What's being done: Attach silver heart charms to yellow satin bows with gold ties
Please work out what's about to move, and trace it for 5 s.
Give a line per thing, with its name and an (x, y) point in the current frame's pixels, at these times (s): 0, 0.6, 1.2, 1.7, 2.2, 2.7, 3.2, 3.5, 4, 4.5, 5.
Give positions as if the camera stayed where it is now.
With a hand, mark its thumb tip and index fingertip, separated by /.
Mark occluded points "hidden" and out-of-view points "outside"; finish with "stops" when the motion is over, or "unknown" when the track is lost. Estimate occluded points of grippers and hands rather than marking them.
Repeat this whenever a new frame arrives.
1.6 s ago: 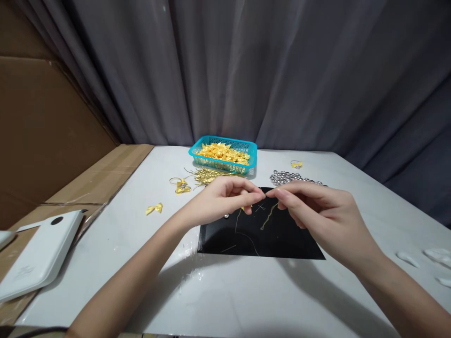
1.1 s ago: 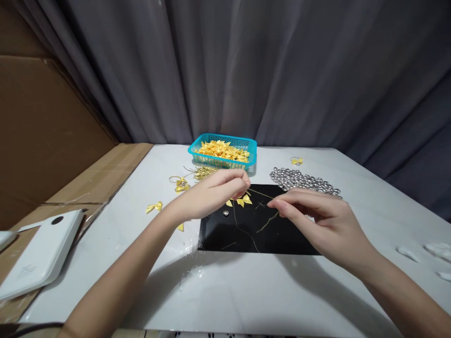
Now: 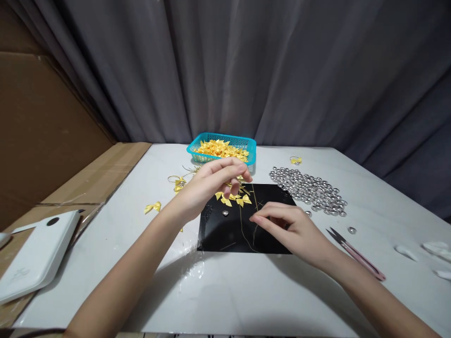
thin gold tie: (254, 194) (246, 197) (247, 205) (248, 193) (247, 199) (245, 206) (246, 208) (240, 208) (239, 235) (293, 256) (297, 254)
left hand: (247, 166)/(246, 181) (252, 167)/(249, 183) (246, 165)/(242, 181) (239, 156)/(241, 169) (235, 154)/(236, 165) (234, 154)/(238, 164) (247, 164)/(249, 176) (224, 200)/(216, 212) (186, 226)/(177, 235) (296, 273)/(295, 244) (277, 266)/(301, 282)
right hand: (254, 217)/(253, 227) (250, 196)/(252, 190) (265, 188)/(268, 197) (258, 197)/(256, 208) (252, 224)/(259, 233) (255, 245)/(262, 253) (244, 200)/(242, 197) (257, 210)/(259, 217) (291, 239)/(296, 250) (300, 257)/(296, 262) (343, 252)/(343, 250)

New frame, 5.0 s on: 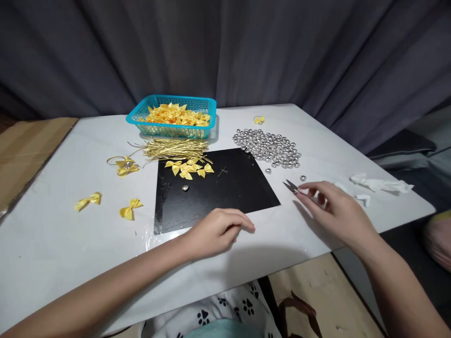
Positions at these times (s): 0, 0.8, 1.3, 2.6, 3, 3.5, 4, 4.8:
thin gold tie: (252, 211) (258, 207) (258, 204) (244, 208) stops
pink-handled thread snips: (303, 194) (304, 183) (280, 225) (273, 247) (226, 269) (227, 260) (226, 256) (251, 245)
left hand: (236, 227)/(257, 235) (229, 240)/(266, 209) (227, 242)/(266, 205) (218, 231)/(246, 210) (223, 228)/(238, 205) (223, 231)/(239, 208) (222, 237)/(240, 212) (216, 226)/(231, 211)
right hand: (294, 198)/(294, 195) (303, 183)/(305, 178) (263, 220)/(267, 234) (274, 233)/(263, 259) (228, 257)/(218, 293) (229, 246)/(219, 273) (226, 242)/(219, 270) (252, 232)/(250, 255)

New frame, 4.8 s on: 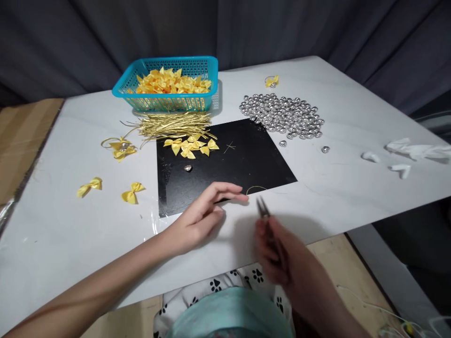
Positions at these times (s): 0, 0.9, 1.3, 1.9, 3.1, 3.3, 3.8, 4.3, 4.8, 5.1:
thin gold tie: (252, 189) hidden hidden hidden hidden (172, 169) (183, 178) (191, 173) (197, 167) (202, 169)
pink-handled thread snips: (271, 233) (300, 178) (307, 175) (319, 171) (271, 191) stops
left hand: (224, 208)/(241, 192) (215, 201)/(227, 204) (216, 202)/(228, 207) (220, 200)/(236, 191) (192, 154)/(200, 120) (149, 156)/(143, 129) (166, 179)/(179, 167) (189, 176)/(193, 183) (195, 180)/(201, 169) (206, 169)/(206, 172)
right hand: (267, 213)/(263, 237) (304, 181)/(295, 178) (345, 184)/(322, 175) (317, 171)/(321, 168) (176, 181)/(186, 184) (184, 171)/(187, 180) (184, 169)/(194, 179) (184, 171)/(195, 182) (194, 155)/(207, 165) (198, 150)/(205, 161)

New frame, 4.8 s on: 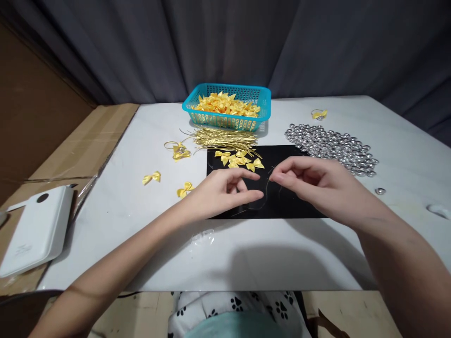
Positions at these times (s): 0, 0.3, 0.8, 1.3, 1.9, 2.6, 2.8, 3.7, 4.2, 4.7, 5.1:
thin gold tie: (268, 184) (275, 187) (264, 185) (259, 193) (260, 179) (265, 175) (266, 175) (269, 183) (269, 179) (270, 175) (262, 181)
left hand: (263, 195)/(261, 185) (282, 188)/(273, 190) (278, 169)/(287, 176) (277, 166)/(287, 163) (266, 160)/(270, 150) (274, 187)/(277, 161) (274, 188)/(276, 161) (267, 169)/(288, 167) (263, 162)/(285, 158) (252, 160)/(270, 157) (243, 169)/(256, 164)
right hand: (271, 174)/(275, 184) (277, 171)/(278, 181) (275, 177)/(273, 184) (275, 171)/(262, 163) (261, 181)/(254, 189) (265, 171)/(271, 174) (267, 168)/(271, 173) (278, 175)/(279, 181) (277, 175)/(278, 182) (272, 179)/(273, 185) (272, 187)/(274, 194)

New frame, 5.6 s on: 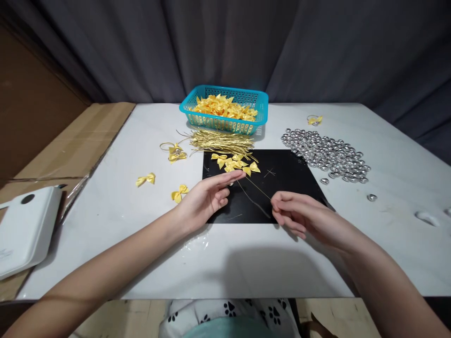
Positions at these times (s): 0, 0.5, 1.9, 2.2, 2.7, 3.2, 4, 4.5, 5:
thin gold tie: (254, 187) (250, 198) (244, 190) (247, 193) (245, 196) (245, 195) (247, 205) (250, 214) (257, 216)
left hand: (232, 177)/(244, 172) (233, 181)/(248, 177) (226, 179)/(240, 173) (225, 183)/(240, 175) (225, 182)/(239, 175) (226, 182)/(240, 176) (217, 197)/(233, 198) (246, 221)/(250, 205) (255, 220)/(260, 220)
right hand: (272, 201)/(281, 213) (264, 186)/(265, 192) (250, 203)/(253, 211) (259, 207)/(265, 214) (264, 212)/(273, 216) (241, 180)/(236, 171) (265, 202)/(266, 217) (256, 212)/(265, 227) (257, 211)/(270, 227)

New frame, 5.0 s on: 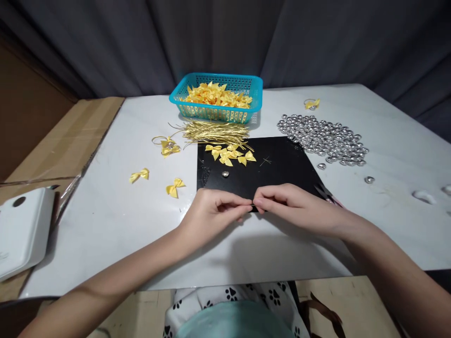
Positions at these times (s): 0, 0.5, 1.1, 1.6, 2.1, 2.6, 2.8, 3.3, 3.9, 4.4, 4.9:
thin gold tie: (253, 205) (246, 205) (264, 202) (256, 207) (265, 199) (300, 176) (298, 172) (247, 197) (244, 201) (236, 204) (238, 197)
left hand: (251, 208)/(256, 208) (243, 205)/(247, 206) (253, 214)/(254, 216) (253, 218)/(256, 221) (254, 220)/(255, 220) (259, 247)/(260, 255) (259, 252)/(261, 258) (249, 201)/(252, 200) (247, 197)/(246, 203) (240, 190)/(238, 196) (244, 195)/(241, 200)
right hand: (252, 199)/(266, 215) (274, 198)/(274, 221) (261, 201)/(251, 200) (256, 198)/(250, 198) (264, 193)/(259, 193) (294, 176)/(294, 182) (288, 176)/(286, 183) (247, 199)/(241, 211) (242, 205)/(234, 221) (238, 216)/(228, 231) (278, 256)/(281, 261)

